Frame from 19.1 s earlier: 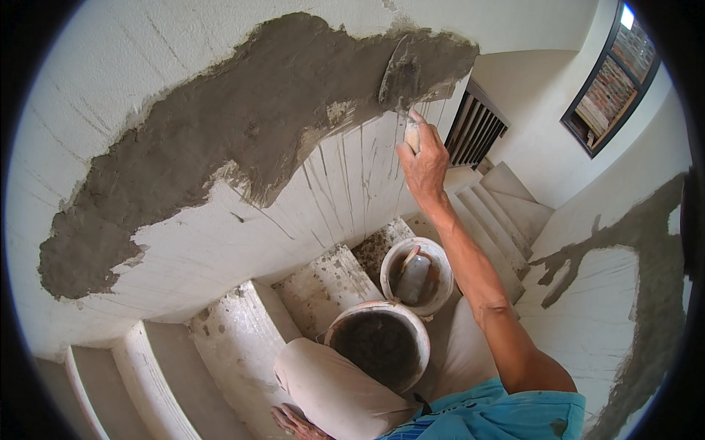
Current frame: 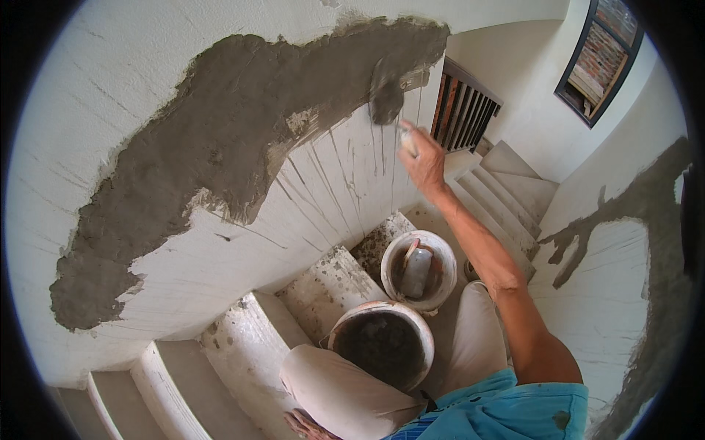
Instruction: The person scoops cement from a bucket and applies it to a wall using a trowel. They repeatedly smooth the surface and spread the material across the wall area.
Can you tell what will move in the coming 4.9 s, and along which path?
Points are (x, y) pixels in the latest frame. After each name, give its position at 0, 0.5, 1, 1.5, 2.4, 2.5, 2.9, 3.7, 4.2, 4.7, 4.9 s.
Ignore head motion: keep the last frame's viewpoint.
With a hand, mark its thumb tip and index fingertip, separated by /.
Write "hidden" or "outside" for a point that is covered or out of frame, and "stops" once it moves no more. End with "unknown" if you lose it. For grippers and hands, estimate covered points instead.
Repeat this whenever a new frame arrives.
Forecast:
metal trowel with wooden handle: (388, 107) (388, 104) (391, 117) (390, 124) (325, 194) (326, 207) (324, 178) (316, 157) (313, 169) (308, 186) (302, 166)
right hand: (406, 148)/(404, 123) (402, 149)/(401, 121) (399, 163)/(400, 136) (396, 172)/(397, 145) (362, 220)/(349, 199) (364, 233)/(351, 211) (355, 219)/(345, 193) (346, 203)/(334, 174) (344, 211)/(332, 186) (349, 222)/(332, 198) (339, 207)/(322, 179)

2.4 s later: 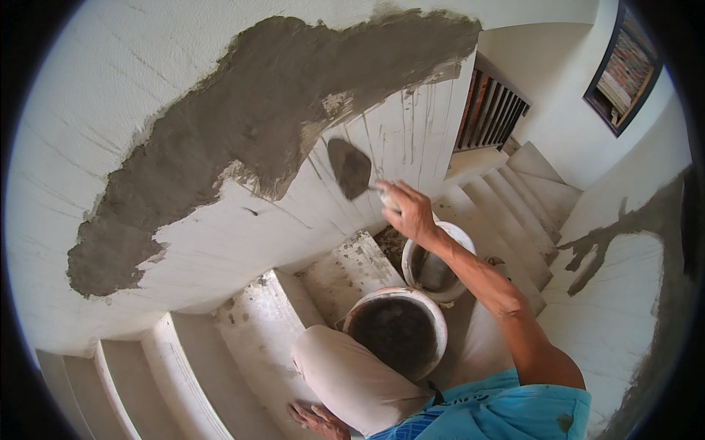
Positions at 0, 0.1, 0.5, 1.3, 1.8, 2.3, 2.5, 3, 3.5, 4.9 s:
metal trowel with wooden handle: (355, 176) (355, 189) (355, 160) (348, 139) (345, 151) (339, 167) (335, 147) (326, 148) (314, 145) (325, 285)
right hand: (390, 205)/(379, 183) (390, 218)/(380, 195) (383, 203)/(376, 176) (375, 187)/(366, 157) (373, 194)/(363, 168) (377, 205)/(362, 180) (369, 190)/(354, 161) (364, 190)/(350, 163) (359, 185)/(340, 158) (367, 299)/(349, 284)

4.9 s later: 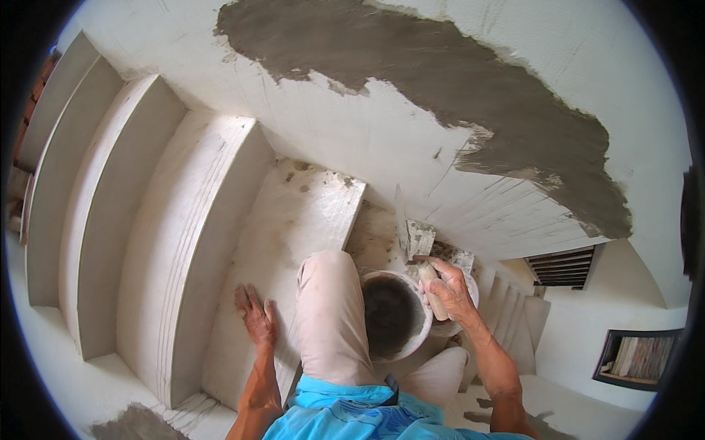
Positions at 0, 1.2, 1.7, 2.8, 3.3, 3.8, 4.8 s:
metal trowel with wooden handle: (408, 244) (452, 136) (453, 141) (475, 150) (454, 117) (440, 103) (446, 294)
left hand: (268, 302)/(248, 287) (273, 308)/(251, 290) (259, 303)/(244, 280) (237, 193)/(225, 154) (233, 192)/(225, 156) (237, 192)/(226, 158) (223, 183)/(215, 154)
right hand: (427, 285)/(418, 260) (457, 214)/(451, 171) (464, 221)/(455, 177) (482, 238)/(479, 190) (471, 197)/(457, 153) (469, 188)/(450, 141) (453, 341)/(454, 320)

